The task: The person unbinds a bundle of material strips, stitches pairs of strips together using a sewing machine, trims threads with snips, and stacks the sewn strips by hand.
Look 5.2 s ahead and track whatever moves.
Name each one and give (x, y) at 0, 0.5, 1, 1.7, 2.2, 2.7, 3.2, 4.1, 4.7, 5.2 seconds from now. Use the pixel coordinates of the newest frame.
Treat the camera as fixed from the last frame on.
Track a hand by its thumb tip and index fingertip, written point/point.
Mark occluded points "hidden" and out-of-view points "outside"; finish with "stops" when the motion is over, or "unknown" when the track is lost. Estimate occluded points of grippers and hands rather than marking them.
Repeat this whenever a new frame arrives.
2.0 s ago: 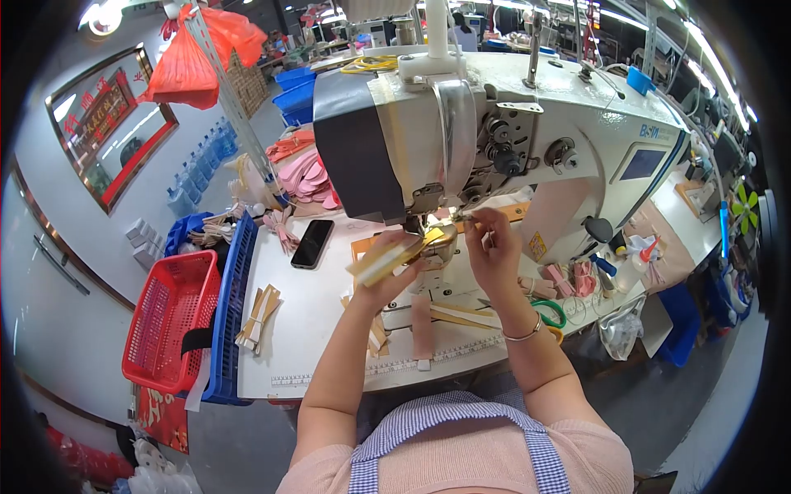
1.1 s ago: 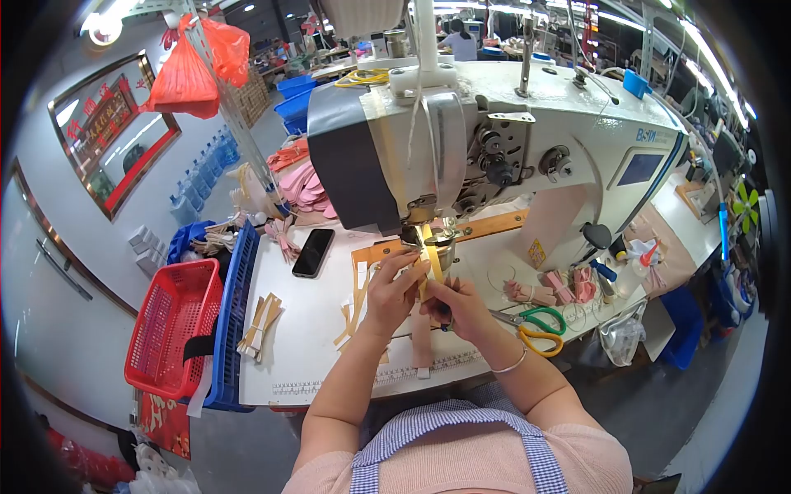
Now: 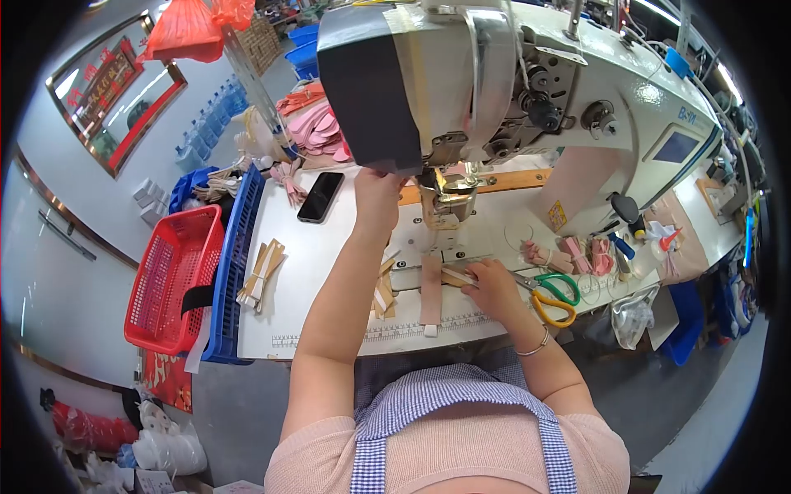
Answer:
tan strip with white tape: (399, 231) (377, 255) (377, 255) (377, 255) hidden hidden hidden hidden hidden hidden
tan strip with white tape: (460, 278) (460, 255) (454, 250) (448, 233) (449, 211) (443, 191) (443, 181) (441, 180) (401, 205) (395, 197)
small blue thread snips: hidden hidden (474, 231) (474, 269) (473, 255) (460, 237) (469, 236) (488, 217) (483, 209) (478, 199)
left hand: (403, 167)/(398, 156) (435, 260)/(431, 249) (438, 206)/(438, 215) (445, 255)/(439, 258) (439, 232)/(436, 237) (431, 197)/(429, 198) (413, 180)/(417, 179) (429, 183)/(427, 166) (426, 195)/(420, 190) (423, 197)/(419, 186)
right hand: (468, 291)/(471, 275) (471, 268)/(479, 257) (446, 222)/(448, 235) (456, 269)/(455, 282) (451, 240)/(449, 254) (446, 209)/(436, 223) (466, 206)/(458, 220) (490, 183)/(485, 180) (467, 201)/(469, 188) (463, 194)/(462, 187)

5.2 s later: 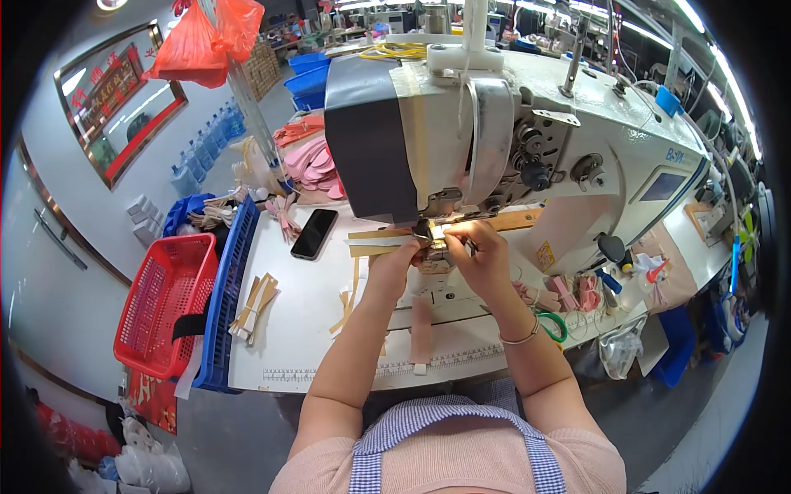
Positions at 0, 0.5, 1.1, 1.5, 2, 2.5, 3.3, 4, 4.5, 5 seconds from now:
tan strip with white tape: (388, 242) (389, 243) (386, 257) (384, 253) (443, 275) (442, 251) (403, 269) (372, 284) stops
tan strip with white tape: (421, 332) (421, 332) (421, 332) (421, 332) (421, 332) (421, 332) (423, 329) (445, 313) (446, 288) (445, 283)
small blue thread snips: (468, 246) (467, 243) (488, 252) (484, 255) (474, 315) (461, 279) hidden hidden (461, 313) (459, 344)
left hand: (415, 241)/(411, 231) (415, 240)/(412, 230) (412, 248)/(412, 242) (413, 251)/(414, 244) (431, 284)/(441, 272) (422, 266)/(431, 259) (409, 207)/(412, 200) (426, 282)/(427, 281) (435, 245)/(428, 253) (442, 300)/(436, 305)
right hand: (454, 240)/(454, 234) (453, 235)/(457, 230) (476, 240)/(482, 224) (476, 244)/(484, 228) (453, 303)/(449, 314) (445, 263)/(440, 269) (420, 338)/(429, 301) (446, 305)/(429, 310) (446, 271)/(429, 280) (452, 320)/(438, 328)

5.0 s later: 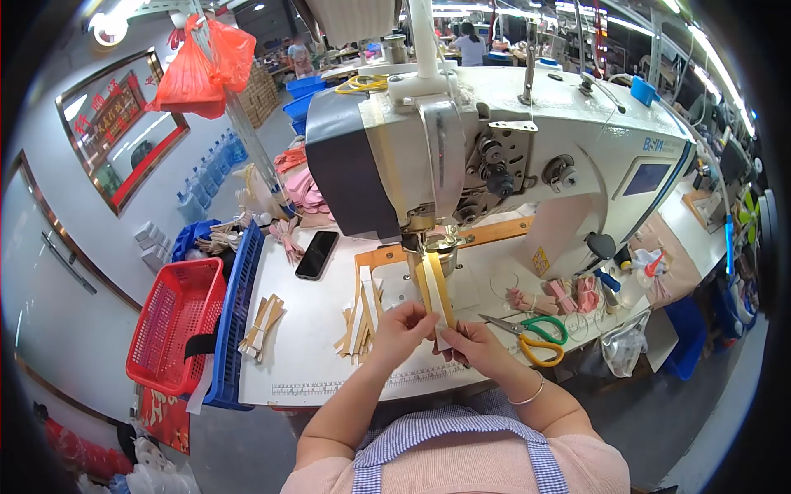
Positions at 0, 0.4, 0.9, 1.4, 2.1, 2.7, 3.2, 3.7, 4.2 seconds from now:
tan strip with white tape: (434, 294) (429, 273) (425, 255) (426, 243) (422, 243) (415, 253) (378, 258) (378, 260) (388, 279)
small blue thread snips: (452, 352) (452, 317) (443, 299) (456, 293) (469, 269) (459, 285) (460, 260) (453, 250) (475, 254)
left hand: (434, 311)/(429, 316) (424, 282)/(420, 292) (418, 270)/(412, 273) (403, 241)/(404, 236) (416, 226)/(425, 223) (402, 246)/(408, 247) (412, 258)/(410, 251) (410, 256)/(404, 244) (414, 270)/(407, 255)
right hand: (443, 329)/(431, 338) (435, 297)/(426, 310) (430, 272)/(423, 287) (454, 263)/(447, 274) (468, 237)/(466, 235) (442, 266)/(445, 258) (441, 255)/(443, 249) (439, 248)/(443, 246) (455, 243)/(463, 235)

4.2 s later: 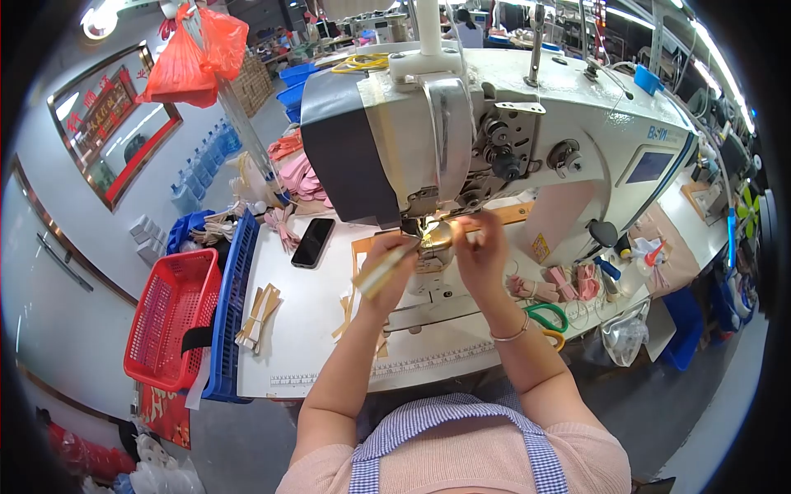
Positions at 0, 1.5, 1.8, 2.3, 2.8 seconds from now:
tan strip with white tape: (387, 266) (424, 228) (388, 232) (335, 239) (346, 284)
small blue thread snips: (476, 240) (447, 292) (445, 320) (468, 324) (466, 327)
loose pile of tan and white strips: (347, 311) (347, 311) (347, 311) (347, 311) (364, 319)
left hand: (413, 256)/(406, 241) (397, 243)/(403, 232) (407, 215)/(413, 209) (343, 245)/(340, 220) (368, 314)/(337, 283)
right hand: (455, 229)/(463, 220) (437, 265)/(427, 276) (440, 326)/(440, 313) (422, 339)/(420, 317) (381, 314)/(392, 300)

